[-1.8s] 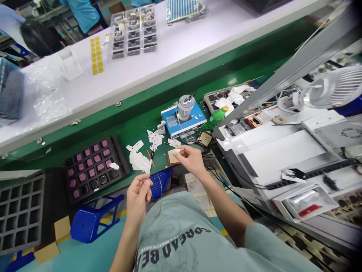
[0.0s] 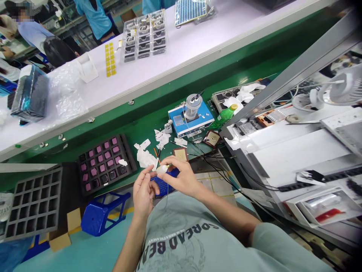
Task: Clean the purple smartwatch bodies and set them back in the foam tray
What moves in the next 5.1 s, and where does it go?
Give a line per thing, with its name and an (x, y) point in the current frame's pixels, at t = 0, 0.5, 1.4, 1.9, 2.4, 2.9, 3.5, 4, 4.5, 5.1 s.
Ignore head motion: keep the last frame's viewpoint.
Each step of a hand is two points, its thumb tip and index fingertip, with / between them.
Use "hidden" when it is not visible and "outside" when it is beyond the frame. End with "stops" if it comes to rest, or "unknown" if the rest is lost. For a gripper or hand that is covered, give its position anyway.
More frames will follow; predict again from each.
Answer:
thin clear plastic tube with needle tip: (167, 196) (161, 207) (165, 207) (162, 206) (140, 196) (145, 207) (154, 195) (152, 193) (155, 195) (99, 215)
small white glue bottle with yellow nozzle: (162, 170) (178, 168) (173, 166) (177, 167) (176, 170) (175, 172) (183, 177) (185, 178) (183, 170) (181, 171)
left hand: (152, 171)/(153, 167) (140, 192)/(140, 172) (148, 202)/(156, 211) (146, 203)/(152, 210) (154, 212)/(155, 209) (162, 218)/(163, 212) (142, 207)/(149, 219) (141, 200)/(139, 228) (150, 205)/(151, 200) (153, 217)/(158, 223)
right hand: (159, 173)/(159, 168) (167, 171)/(167, 164) (160, 172)/(165, 176) (163, 172)/(167, 178) (163, 177)/(166, 178) (165, 179)/(165, 178) (169, 182)/(175, 185) (170, 180)/(174, 185) (169, 173)/(174, 177) (170, 176)/(171, 176)

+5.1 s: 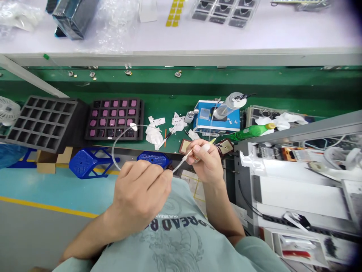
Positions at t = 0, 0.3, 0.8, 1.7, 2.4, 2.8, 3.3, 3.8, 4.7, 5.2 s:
thin clear plastic tube with needle tip: (114, 147) (112, 147) (174, 165) (135, 187) outside outside outside hidden hidden hidden
small white glue bottle with yellow nozzle: (206, 147) (207, 148) (204, 150) (159, 227) outside outside hidden hidden hidden hidden
left hand: (165, 172)/(168, 179) (168, 175)/(172, 178) (161, 170)/(166, 167) (115, 192)/(111, 195) outside outside outside unknown
right hand: (193, 147)/(191, 149) (194, 148)/(191, 149) (191, 152)/(190, 152) (149, 210)/(149, 212) outside outside unknown

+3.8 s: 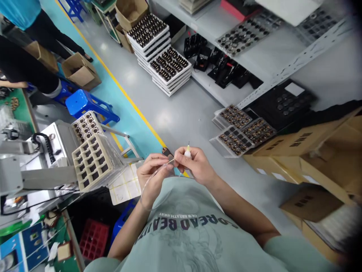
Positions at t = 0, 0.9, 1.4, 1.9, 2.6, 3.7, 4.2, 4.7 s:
thin clear plastic tube with needle tip: (146, 183) (101, 59) (87, 15) (63, 0) outside outside hidden hidden
small white glue bottle with yellow nozzle: (188, 153) (126, 40) (104, 5) outside outside outside outside outside
left hand: (171, 164)/(167, 162) (119, 53)/(116, 54) (102, 19)/(99, 16) outside/(70, 13) outside outside unknown
right hand: (174, 154)/(176, 162) (114, 38)/(125, 54) outside/(106, 18) outside outside outside outside outside

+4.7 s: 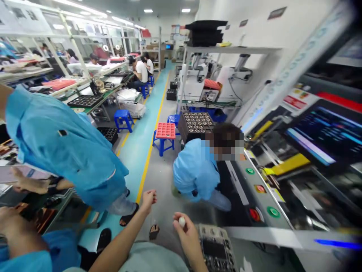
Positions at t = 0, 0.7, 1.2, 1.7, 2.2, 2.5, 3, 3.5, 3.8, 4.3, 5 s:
thin clear plastic tube with needle tip: hidden (129, 150) (131, 117) (136, 96) (144, 83) (149, 74) (151, 69) (155, 63) (156, 63) (154, 60) (155, 57)
small white glue bottle with yellow nozzle: (182, 221) (150, 129) (149, 110) (149, 91) (156, 83) (161, 80) (160, 69) (160, 66) (162, 66) (161, 61) (164, 60)
right hand: (174, 222)/(174, 218) (146, 128)/(147, 131) (145, 109)/(148, 113) (146, 90)/(148, 93) (153, 82)/(155, 84) (159, 78)/(160, 82) (159, 68)/(160, 70) (159, 65)/(160, 68) (161, 65)/(162, 68) (160, 60)/(161, 62) (163, 60)/(164, 61)

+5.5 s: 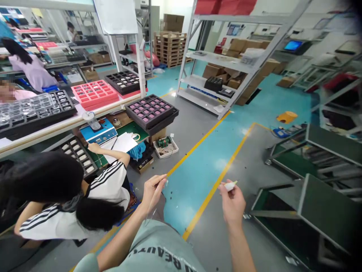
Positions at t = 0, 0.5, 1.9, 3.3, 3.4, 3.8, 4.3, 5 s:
thin clear plastic tube with needle tip: (153, 198) (150, 146) (125, 135) (180, 81) (180, 80) (178, 78) (175, 78) (175, 75)
small white glue bottle with yellow nozzle: (230, 186) (182, 129) (129, 129) hidden hidden hidden hidden hidden
left hand: (166, 178)/(169, 177) (154, 133)/(156, 134) (126, 133)/(125, 135) (189, 83)/(187, 86) (189, 83)/(188, 84) (188, 81)/(187, 83) (184, 84)/(184, 85) (182, 80)/(181, 83)
right hand: (220, 185)/(224, 183) (178, 129)/(181, 130) (119, 124)/(121, 125) (190, 83)/(191, 88) (191, 82)/(191, 87) (189, 81)/(188, 87) (186, 83)/(186, 86) (183, 82)/(183, 83)

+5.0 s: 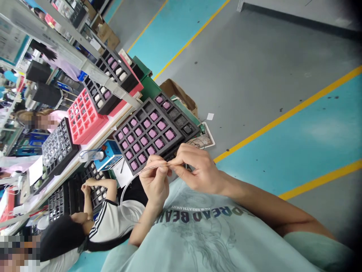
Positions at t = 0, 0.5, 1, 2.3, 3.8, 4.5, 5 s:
thin clear plastic tube with needle tip: (122, 196) (119, 197) (119, 209) (121, 203) (114, 211) (110, 207) (112, 208)
left hand: (166, 165)/(167, 167) (167, 168)/(168, 166) (168, 177)/(168, 174) (162, 168)/(165, 170) (156, 183)/(157, 180) (148, 176)/(152, 175) (155, 179)/(151, 177)
right hand: (172, 164)/(172, 173) (174, 170)/(170, 172) (172, 182)/(176, 179) (169, 164)/(171, 174) (166, 178)/(165, 188) (157, 174)/(156, 180) (159, 175)/(158, 181)

